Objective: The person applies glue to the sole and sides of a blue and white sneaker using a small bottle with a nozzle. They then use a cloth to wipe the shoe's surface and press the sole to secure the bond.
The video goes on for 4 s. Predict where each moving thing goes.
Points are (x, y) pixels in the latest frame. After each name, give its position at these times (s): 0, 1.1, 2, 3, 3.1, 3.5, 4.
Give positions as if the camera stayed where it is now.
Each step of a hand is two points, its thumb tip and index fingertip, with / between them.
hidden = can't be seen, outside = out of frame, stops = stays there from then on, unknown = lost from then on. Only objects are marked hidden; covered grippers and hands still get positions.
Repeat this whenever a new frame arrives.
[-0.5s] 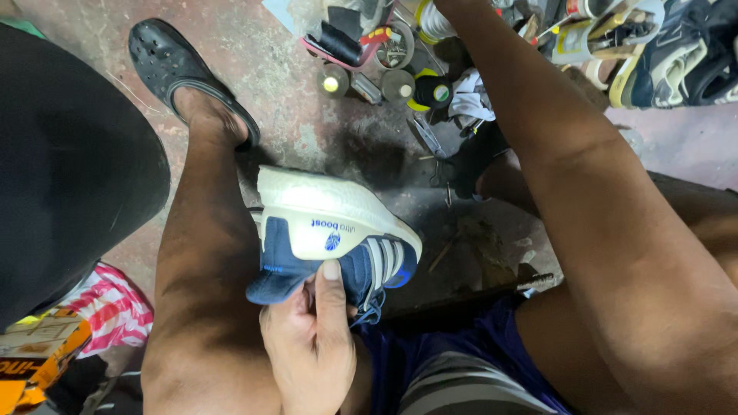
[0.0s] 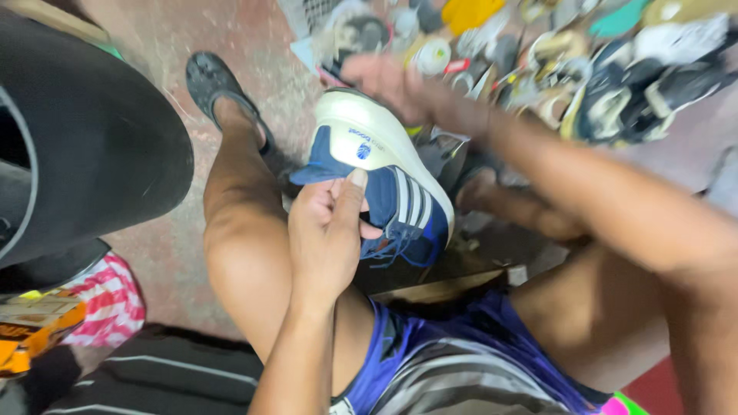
blue and white sneaker: (383, 184) (487, 345) (451, 288) (385, 299) (365, 307) (322, 330) (323, 315)
left hand: (361, 173)/(368, 200) (465, 282)/(430, 281) (475, 277)/(450, 270) (423, 343)/(418, 312) (401, 352)/(395, 319) (365, 352)/(355, 325) (368, 338)/(345, 313)
right hand: (411, 78)/(375, 73) (461, 201)/(408, 222) (498, 182)/(436, 203) (506, 237)/(398, 204) (489, 247)/(391, 210) (441, 258)/(360, 220) (409, 227)/(353, 229)

